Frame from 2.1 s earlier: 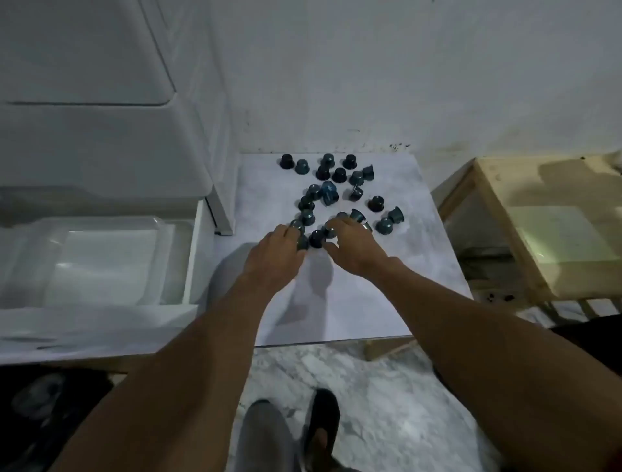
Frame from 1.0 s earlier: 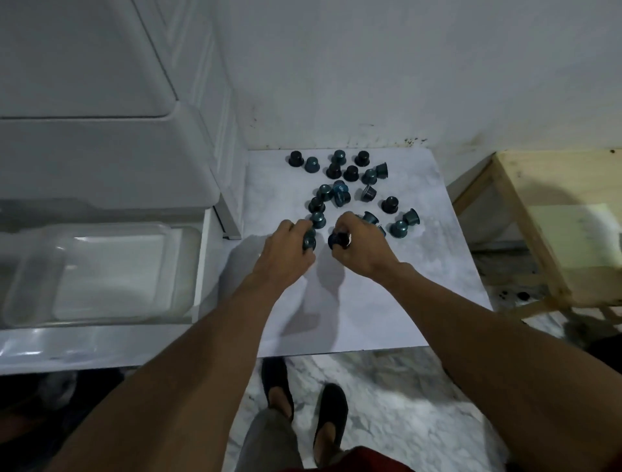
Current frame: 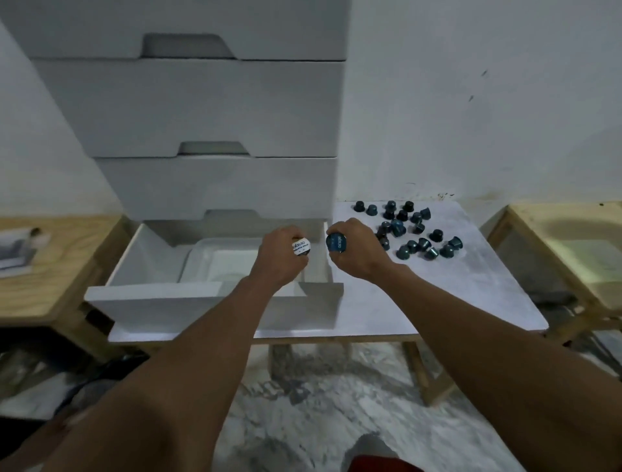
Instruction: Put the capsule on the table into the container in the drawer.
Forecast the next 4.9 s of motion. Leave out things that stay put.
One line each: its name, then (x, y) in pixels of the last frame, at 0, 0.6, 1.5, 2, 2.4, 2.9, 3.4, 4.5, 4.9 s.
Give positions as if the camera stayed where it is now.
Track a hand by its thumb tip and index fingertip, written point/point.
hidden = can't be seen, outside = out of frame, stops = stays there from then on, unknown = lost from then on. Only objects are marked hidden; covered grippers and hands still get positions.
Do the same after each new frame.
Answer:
white-lidded coffee capsule: (300, 246) (218, 260) (203, 286) (199, 290) (191, 291) (192, 291) hidden (198, 288) (198, 288)
blue-lidded coffee capsule: (336, 242) (258, 256) (229, 280) (222, 288) (212, 290) stops
left hand: (305, 257)/(306, 243) (227, 271)/(224, 252) (201, 296)/(209, 283) (201, 291)/(210, 283) (194, 291)/(202, 282) (195, 291)/(204, 282) (255, 240)/(258, 231) (388, 247)/(386, 242) (379, 247)/(379, 241)
right hand: (335, 252)/(330, 240) (253, 269)/(248, 252) (227, 291)/(229, 278) (228, 287)/(224, 284) (222, 289)/(217, 287) (218, 288)/(216, 285) (278, 241)/(289, 237) (411, 250)/(411, 241) (399, 248)/(397, 244)

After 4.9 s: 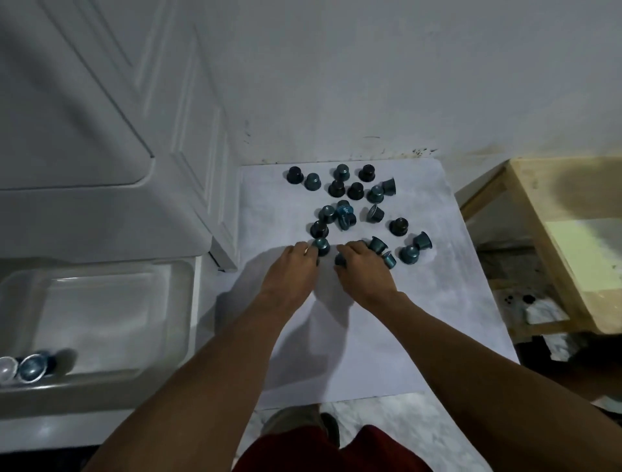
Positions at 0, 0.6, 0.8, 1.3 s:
white-lidded coffee capsule: (315, 261) (314, 261) (314, 263) (300, 298)
white-lidded coffee capsule: (340, 261) (339, 262) (347, 267) (349, 299)
left hand: (310, 264)/(313, 250) (308, 259)/(311, 244) (312, 271)/(315, 253) (310, 327)/(297, 306)
right hand: (340, 264)/(340, 252) (343, 265)/(346, 259) (350, 277)/(344, 257) (349, 322)/(360, 317)

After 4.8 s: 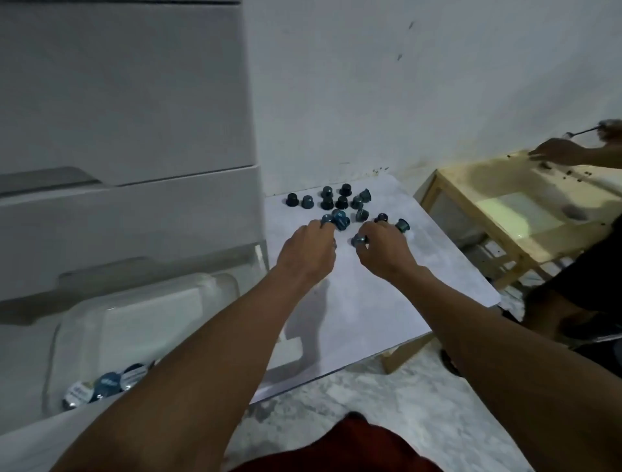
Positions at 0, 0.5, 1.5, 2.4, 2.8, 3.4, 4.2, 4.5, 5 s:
blue-lidded coffee capsule: (330, 244) (330, 244) (339, 230) (297, 252) (205, 307) (168, 326) (187, 348) (188, 361) (188, 358)
white-lidded coffee capsule: (359, 240) (360, 239) (354, 233) (326, 236) (250, 292) (203, 311) (206, 340) (210, 352) (213, 351)
left hand: (328, 240)/(326, 232) (333, 232)/(333, 229) (343, 230)/(337, 222) (316, 267)/(304, 242) (223, 324)/(206, 294) (178, 342)/(173, 315) (182, 347)/(188, 337) (181, 355)/(189, 346) (179, 325)/(179, 315)
right hand: (362, 243)/(364, 244) (371, 231)/(369, 231) (359, 232)/(355, 222) (332, 250)/(321, 225) (240, 314)/(241, 287) (193, 328)/(193, 305) (195, 331)/(195, 325) (206, 347)/(201, 341) (197, 308)/(197, 299)

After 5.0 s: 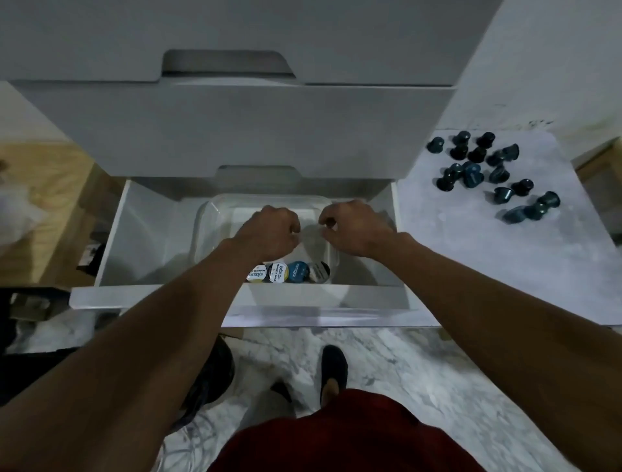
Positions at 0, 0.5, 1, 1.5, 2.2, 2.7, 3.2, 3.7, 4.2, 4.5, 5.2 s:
blue-lidded coffee capsule: (514, 215) (514, 215) (514, 215) (514, 215) (517, 213) (519, 207) (520, 209) (457, 216) (296, 253) (253, 228) (228, 236)
blue-lidded coffee capsule: (535, 211) (535, 211) (535, 211) (535, 211) (535, 210) (541, 209) (558, 213) (512, 204) (350, 239) (295, 219) (263, 230)
left hand: (300, 240)/(298, 230) (415, 237)/(411, 219) (534, 221)/(529, 210) (537, 202)/(544, 194) (524, 211)/(522, 204) (528, 207)/(522, 200) (536, 213)/(529, 189) (477, 225)/(466, 197) (315, 268)/(302, 234) (267, 242)/(256, 216) (226, 247)/(236, 225)
right hand: (320, 229)/(319, 221) (450, 240)/(457, 224) (589, 244)/(584, 234) (583, 210)/(572, 201) (543, 207)/(537, 205) (549, 205)/(544, 204) (559, 219)/(550, 206) (503, 214)/(499, 190) (342, 257)/(342, 228) (295, 235)/(288, 209) (259, 238)/(257, 217)

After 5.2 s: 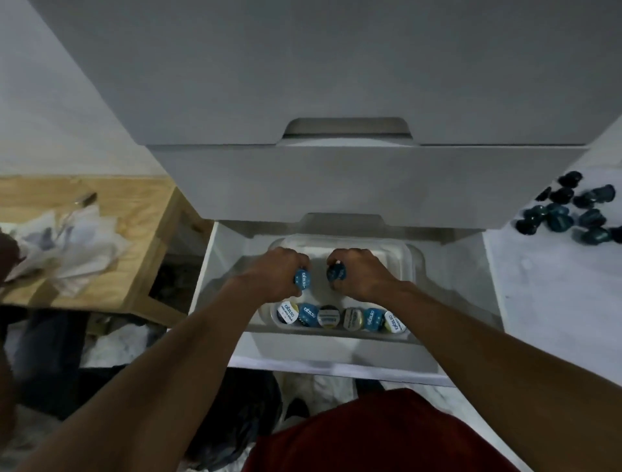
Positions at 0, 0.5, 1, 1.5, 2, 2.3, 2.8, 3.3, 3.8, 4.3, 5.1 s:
blue-lidded coffee capsule: (302, 278) (296, 288) (291, 291) stops
blue-lidded coffee capsule: (335, 272) (322, 285) (312, 290) (309, 291) stops
blue-lidded coffee capsule: (559, 222) (559, 222) (559, 222) (559, 222) (559, 222) (559, 222) (559, 222) (559, 222) (559, 222) (573, 234) (578, 239)
left hand: (301, 291)/(310, 267) (289, 291)/(303, 277) (285, 280)/(298, 279) (284, 287)/(299, 279) (303, 268)/(313, 256) (400, 275)/(406, 255) outside outside (571, 242)/(580, 231) (562, 236)/(563, 225) (580, 236)/(574, 228)
right hand: (333, 282)/(329, 259) (321, 289)/(317, 272) (321, 287)/(313, 281) (317, 291)/(308, 282) (334, 276)/(339, 264) (432, 268)/(444, 253) outside outside outside/(618, 232) (606, 236)/(594, 234) (609, 246)/(597, 243)

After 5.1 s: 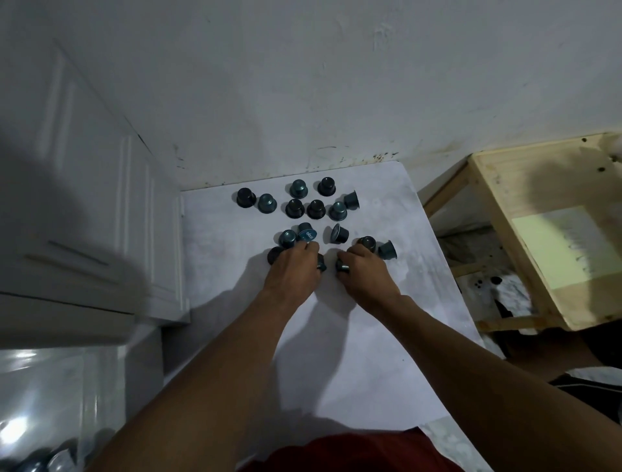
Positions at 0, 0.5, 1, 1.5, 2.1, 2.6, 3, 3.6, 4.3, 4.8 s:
blue-lidded coffee capsule: (320, 262) (310, 267) (291, 364) outside outside outside outside outside outside outside
white-lidded coffee capsule: (342, 266) (352, 269) (361, 336) (218, 452) outside outside outside outside outside outside
left hand: (316, 262)/(313, 252) (318, 276)/(320, 266) (326, 380)/(309, 357) outside outside outside outside outside outside outside
right hand: (343, 267)/(339, 262) (339, 282)/(344, 258) (353, 361)/(345, 323) outside/(183, 459) outside outside outside outside outside outside

